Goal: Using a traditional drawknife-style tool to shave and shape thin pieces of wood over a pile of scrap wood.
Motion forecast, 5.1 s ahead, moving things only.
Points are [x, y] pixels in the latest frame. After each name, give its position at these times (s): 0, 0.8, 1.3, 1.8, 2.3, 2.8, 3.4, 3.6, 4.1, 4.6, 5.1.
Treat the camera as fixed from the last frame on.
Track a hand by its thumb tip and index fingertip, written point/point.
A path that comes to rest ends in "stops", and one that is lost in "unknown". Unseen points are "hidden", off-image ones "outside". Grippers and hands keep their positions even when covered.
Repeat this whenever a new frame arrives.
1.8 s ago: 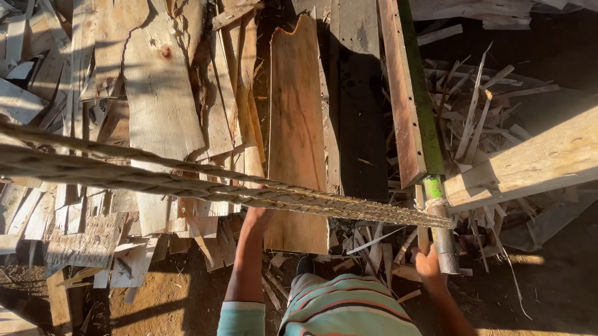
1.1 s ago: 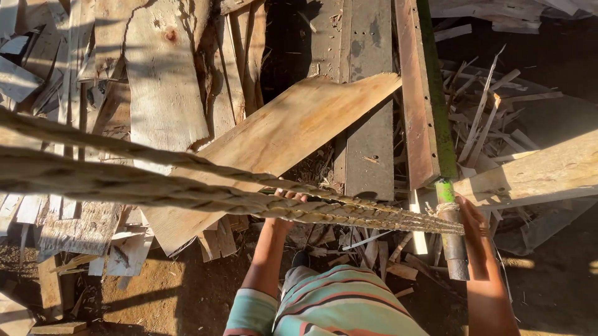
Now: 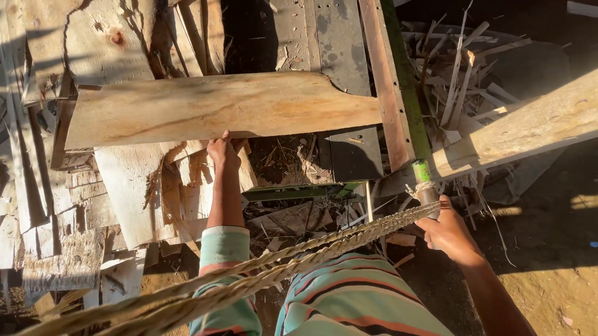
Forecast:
tan veneer sheet with notched corner: [224, 108] [215, 98] [315, 113] [336, 115] [351, 109] [347, 72] [347, 73] [349, 77] [352, 78] [324, 91] [307, 143]
green cutter lever with long blade and metal handle: [400, 107] [399, 95] [414, 84] [416, 90] [411, 92] [416, 93] [406, 94] [411, 94] [397, 93] [395, 86] [391, 79]
left hand: [226, 131]/[221, 129] [214, 118]/[197, 119] [275, 122]/[272, 115] [311, 222]/[308, 212] [318, 216]/[321, 191] [324, 159]/[317, 134] [325, 144]/[317, 122] [327, 146]/[318, 126] [327, 149]/[319, 127] [312, 172]/[306, 162] [300, 215]/[299, 202]
right hand: [416, 219]/[427, 206] [419, 215]/[425, 220] [431, 201]/[435, 202] [433, 206]/[438, 198] [434, 211]/[437, 189] [432, 208]/[443, 181] [422, 206]/[435, 178] [429, 202]/[439, 175] [400, 216]/[407, 209] [415, 202]/[424, 201] [462, 202]/[430, 187]

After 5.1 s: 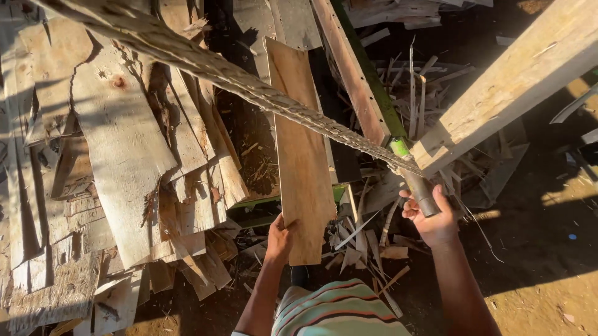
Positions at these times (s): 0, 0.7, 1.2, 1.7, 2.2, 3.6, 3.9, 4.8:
tan veneer sheet with notched corner: [301, 154] [297, 181] [310, 187] [287, 167] [60, 248] hidden hidden hidden
green cutter lever with long blade and metal handle: [366, 89] outside stops
pale ragged veneer sheet with reddish knot: [121, 140] [121, 140] [121, 140] [121, 140] [121, 140] [134, 152] [142, 136] [127, 149]
left hand: [299, 220]/[297, 210] [296, 250]/[290, 235] [307, 259]/[302, 244] [301, 269]/[293, 251] [154, 306]/[140, 292] [153, 261]/[122, 244] [147, 252]/[122, 237] [153, 240]/[165, 225]
right hand: [439, 187]/[412, 181] [339, 270]/[332, 265] [341, 275]/[332, 272] [336, 307]/[324, 296] [282, 275]/[279, 267] [177, 234]/[188, 223] [186, 205]/[194, 202] [199, 245]/[208, 239]

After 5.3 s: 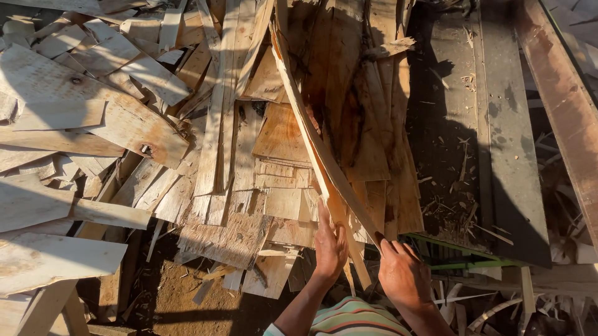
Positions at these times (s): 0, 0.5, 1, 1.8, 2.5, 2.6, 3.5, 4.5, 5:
pale ragged veneer sheet with reddish knot: [306, 135] [305, 146] [303, 153] [306, 168] [315, 170] [318, 170] [330, 175] [348, 123] [478, 166]
long pale veneer sheet with splintered edge: [335, 168] [328, 189] [342, 140] [342, 82] [386, 156] [404, 158] [405, 134] stops
left hand: [341, 228]/[320, 199] [323, 192]/[297, 172] [302, 199]/[306, 197] [306, 252]/[306, 233] [282, 214]/[278, 205] [277, 215]/[273, 203] [291, 243]/[293, 222] [300, 188]/[310, 198] [426, 213]/[427, 213]
right hand: [382, 249]/[384, 243] [360, 267]/[361, 267] [372, 217]/[387, 226] [360, 129]/[365, 130] [416, 260]/[422, 272] [424, 265]/[425, 269] [372, 111]/[375, 115] [377, 266]/[366, 241] [480, 274]/[478, 260]

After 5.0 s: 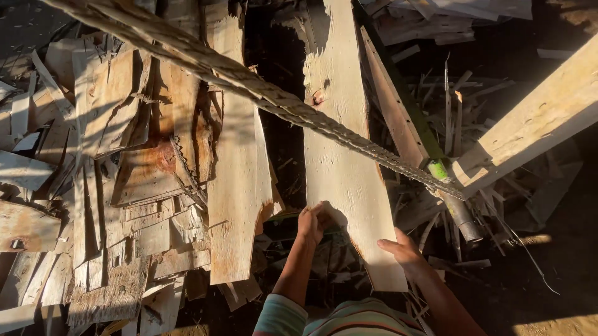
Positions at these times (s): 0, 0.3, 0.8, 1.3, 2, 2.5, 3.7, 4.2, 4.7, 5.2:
green cutter lever with long blade and metal handle: [402, 107] [402, 107] [402, 107] [402, 107] [436, 107] [426, 110] [436, 115] [421, 125] [426, 116] [430, 120]
pale ragged veneer sheet with reddish knot: [341, 145] [355, 167] [362, 165] [374, 152] [380, 142] [377, 134] [377, 133] [376, 132] [373, 125] [389, 112]
left hand: [320, 202]/[323, 202] [333, 213]/[336, 212] [334, 218]/[334, 218] [342, 215]/[339, 219] [369, 207]/[366, 205] [367, 188]/[364, 185] [364, 188]/[362, 183] [366, 185]/[362, 180] [363, 175]/[357, 169] [483, 206]/[498, 191]
right hand: [381, 238]/[382, 224] [416, 232]/[422, 225] [402, 213]/[399, 199] [412, 216]/[410, 210] [477, 227]/[463, 212] [471, 232]/[464, 209] [470, 227]/[474, 211] [450, 239]/[457, 231] [456, 226]/[466, 223] [470, 234]/[470, 220]

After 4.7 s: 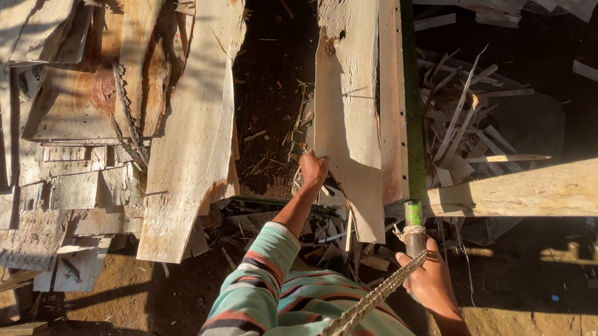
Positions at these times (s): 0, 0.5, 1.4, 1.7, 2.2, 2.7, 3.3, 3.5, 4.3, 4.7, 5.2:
green cutter lever with long blade and metal handle: [401, 117] [411, 120] [402, 117] [400, 108] [398, 102] [408, 121] [412, 146] [396, 147] stops
pale ragged veneer sheet with reddish knot: [348, 103] [350, 107] [350, 107] [343, 102] [342, 105] [339, 129] [319, 121] [323, 126] [293, 112] [374, 95] [312, 131]
left hand: [326, 157]/[322, 148] [427, 244]/[449, 234] [394, 195]/[389, 179] [337, 158]/[305, 142] [314, 161]/[309, 149] [311, 189]/[305, 179] [281, 163]/[277, 156] [287, 168]/[284, 157] [284, 167]/[283, 152] [347, 168]/[348, 150] [297, 169]/[325, 174]
right hand: [396, 251]/[408, 248] [410, 258]/[415, 242] [392, 254]/[400, 249] [395, 249]/[403, 242] [398, 251]/[405, 240] [399, 256]/[406, 245] [430, 261]/[405, 237] [339, 248]/[343, 230] [338, 251]/[338, 239] [336, 244]/[339, 233] [313, 261]/[321, 236]

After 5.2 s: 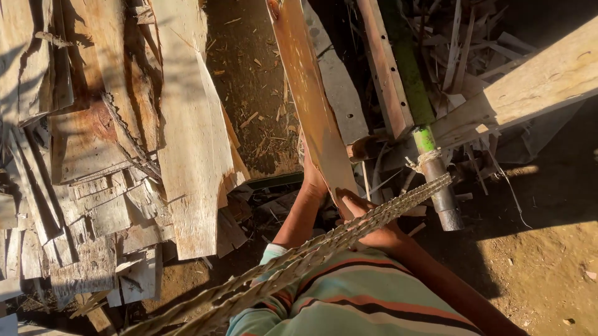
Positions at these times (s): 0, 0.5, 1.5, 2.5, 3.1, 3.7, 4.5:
green cutter lever with long blade and metal handle: [397, 70] [397, 70] [397, 70] [397, 70] [397, 70] [362, 53] [361, 47]
pale ragged veneer sheet with reddish knot: [308, 93] [298, 112] [283, 97] [302, 72] [314, 83] [313, 77] [328, 77]
left hand: [305, 138]/[333, 137] [298, 160]/[276, 145] [349, 147]/[324, 124] [333, 139]/[319, 108] [317, 161]/[311, 154] [310, 165]/[297, 140] [320, 162]/[305, 138]
right hand: [343, 218]/[345, 193] [355, 163]/[350, 140] [380, 210]/[388, 204] [378, 210]/[371, 208] [349, 205]/[345, 202] [433, 183]/[416, 173] [407, 200]/[413, 184]

